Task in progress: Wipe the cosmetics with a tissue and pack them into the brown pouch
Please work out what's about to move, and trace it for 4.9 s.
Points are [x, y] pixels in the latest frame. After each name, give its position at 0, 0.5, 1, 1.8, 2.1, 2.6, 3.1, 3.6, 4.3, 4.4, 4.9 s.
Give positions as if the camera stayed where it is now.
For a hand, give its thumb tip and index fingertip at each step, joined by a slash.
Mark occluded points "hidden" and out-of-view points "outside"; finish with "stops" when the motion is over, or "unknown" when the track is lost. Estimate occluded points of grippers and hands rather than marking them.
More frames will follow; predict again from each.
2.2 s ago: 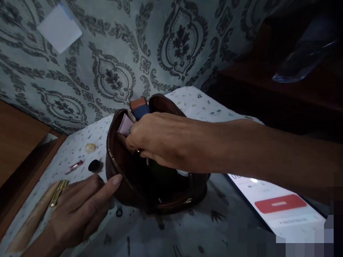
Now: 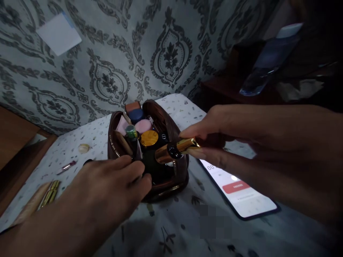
gold and black cosmetic tube: [176, 149] [174, 155] [127, 154] [129, 151] [129, 152] [130, 155] hidden hidden hidden hidden hidden
white tissue: hidden hidden [116, 142] [114, 142] [114, 142] [104, 136] [98, 183] [94, 212] [76, 217] [72, 218] [55, 222]
pink lip gloss tube: [67, 167] [67, 167] [67, 167] [67, 167] [67, 167] [67, 167] [67, 167] [67, 167] [67, 167] [70, 166] [73, 189]
right hand: [193, 144]/[181, 145] [190, 151]/[180, 152] [133, 151]/[134, 160] [137, 150]/[131, 156] [134, 148]/[131, 154] [132, 140]/[124, 146] [138, 169]/[136, 182] outside [67, 236]/[74, 236] [70, 235]/[76, 236] [50, 243]/[72, 203]

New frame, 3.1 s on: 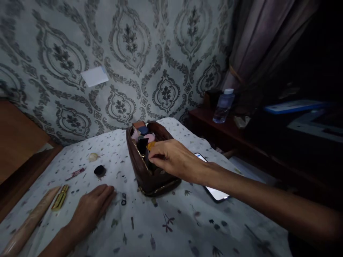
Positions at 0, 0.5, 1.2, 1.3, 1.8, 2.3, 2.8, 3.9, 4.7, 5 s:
white tissue: [117, 178] [105, 210] [92, 210] [89, 210] [78, 211] [89, 216] [89, 212] [89, 217] [86, 213] [81, 211]
pink lip gloss tube: [76, 173] [76, 173] [76, 173] [78, 173] [90, 187] [99, 193] [95, 204] [102, 209] [99, 222] [99, 218]
left hand: [113, 195]/[114, 195] [97, 215]/[102, 210] [69, 175]/[69, 172] [75, 177]/[74, 174] [81, 195]/[91, 187] [90, 205]/[96, 194] [90, 204]/[92, 193] [91, 209]/[99, 203] [88, 213]/[96, 199] [82, 204]/[87, 201]
right hand: [154, 159]/[153, 166] [112, 220]/[108, 230] [87, 224]/[91, 226] [89, 224]/[92, 226] [83, 220]/[92, 196] [84, 218]/[96, 203] [90, 226]/[88, 214] [86, 208]/[97, 207] [81, 223]/[94, 238] [77, 239]/[90, 225]

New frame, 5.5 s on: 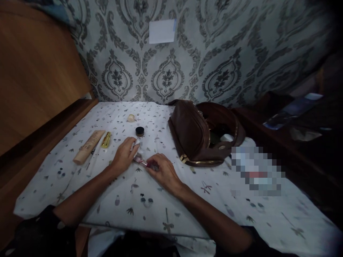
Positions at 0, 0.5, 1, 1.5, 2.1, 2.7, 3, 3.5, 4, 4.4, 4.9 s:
white tissue: [136, 148] [150, 165] [136, 159] [131, 156] [150, 167] [131, 160] [129, 165] [142, 171] [128, 167] [143, 173] [127, 168]
pink lip gloss tube: [145, 163] [154, 165] [145, 163] [144, 163] [153, 168] [143, 166] [142, 167] [146, 171] [140, 171] [146, 173] [140, 173]
left hand: [139, 144]/[138, 146] [148, 163]/[150, 166] [133, 160]/[137, 157] [133, 157]/[134, 156] [145, 166]/[149, 167] [130, 160]/[133, 161] [126, 165]/[130, 164] [136, 168]/[140, 168] [125, 168]/[129, 167] [138, 174]/[143, 171] [123, 172]/[127, 169]
right hand: [147, 167]/[147, 165] [148, 167]/[147, 166] [144, 170]/[146, 166] [146, 169]/[149, 167] [148, 169]/[150, 167] [144, 169]/[146, 167] [145, 173]/[146, 170] [145, 173]/[147, 171] [142, 174]/[145, 172] [144, 176]/[145, 174] [140, 179]/[143, 175]

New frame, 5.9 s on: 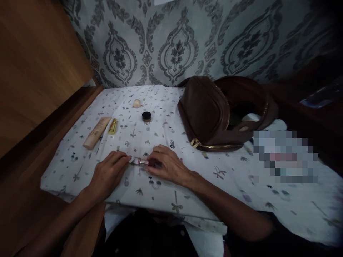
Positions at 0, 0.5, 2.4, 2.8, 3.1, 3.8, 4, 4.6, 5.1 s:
white tissue: [131, 160] [149, 167] hidden [158, 144] [156, 145] [138, 128] [130, 110] [135, 122] [139, 135]
pink lip gloss tube: [145, 163] [153, 164] [223, 80] [218, 81] [221, 76] hidden hidden hidden hidden
small pale yellow jar: [137, 104] [137, 104] [137, 104] [137, 104] [137, 104] [137, 104] [137, 104] [140, 105] [147, 134]
left hand: [126, 162]/[132, 158] [139, 168]/[147, 164] unknown
right hand: [145, 168]/[148, 163] [148, 168]/[148, 165] [225, 80]/[230, 78] [220, 85]/[225, 81] [237, 64]/[235, 71] [155, 123]/[156, 135] [152, 130]/[154, 139] [153, 132]/[155, 141] [150, 134]/[147, 138]

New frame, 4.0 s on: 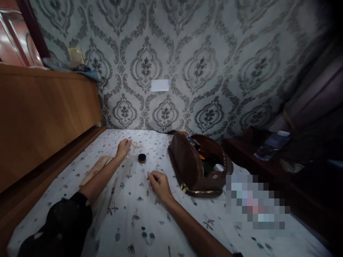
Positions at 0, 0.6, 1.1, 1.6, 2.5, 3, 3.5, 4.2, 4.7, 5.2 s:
white tissue: [129, 151] [132, 162] [136, 176] [129, 186] [136, 196] [128, 191] [129, 192] [134, 191] [130, 188] [128, 188]
small pale yellow jar: [135, 145] [137, 146] [143, 176] [137, 191] [137, 199] [135, 197] [136, 198] [138, 196] [140, 189] [139, 190]
left hand: [133, 141]/[132, 143] [138, 147]/[137, 144] [139, 178]/[138, 172] [135, 181]/[133, 183] [136, 195]/[141, 194] [131, 189]/[132, 189] [132, 188]/[132, 190] [135, 201]/[141, 198] [132, 193]/[131, 196] [131, 190]/[133, 186]
right hand: [147, 172]/[148, 181] [148, 174]/[149, 184] [146, 176]/[142, 179] [134, 197]/[136, 187] [134, 206]/[136, 198] [135, 206]/[134, 195] [137, 204]/[135, 195] [135, 204]/[138, 199] [137, 200]/[135, 187] [134, 201]/[135, 184]

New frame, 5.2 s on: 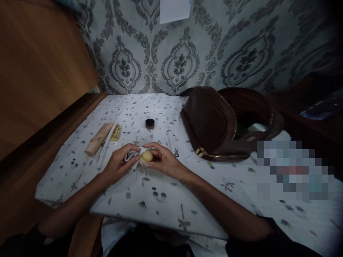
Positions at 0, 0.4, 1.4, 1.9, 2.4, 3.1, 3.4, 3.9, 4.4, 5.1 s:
white tissue: [134, 154] [138, 156] [141, 156] [142, 156] [142, 156] [139, 155] [139, 154] [141, 156] [130, 158] [135, 153]
small pale yellow jar: [147, 156] [147, 158] [146, 158] [146, 156] [146, 156] [146, 154] [147, 153] [148, 151] [142, 167] [155, 151]
left hand: [138, 157]/[140, 152] [140, 157]/[143, 155] [138, 156]/[143, 156] [137, 158]/[143, 157] [138, 159]/[143, 158] [136, 157]/[142, 156] [136, 157]/[142, 156] [138, 160]/[146, 159] [135, 156]/[139, 156] [140, 151]/[141, 149]
right hand: [142, 167]/[143, 150] [144, 165]/[142, 152] [147, 164]/[145, 154] [145, 162]/[143, 152] [147, 162]/[144, 152] [147, 157]/[147, 152] [148, 155]/[145, 149] [147, 156]/[147, 148] [144, 171]/[141, 163] [152, 157]/[152, 143]

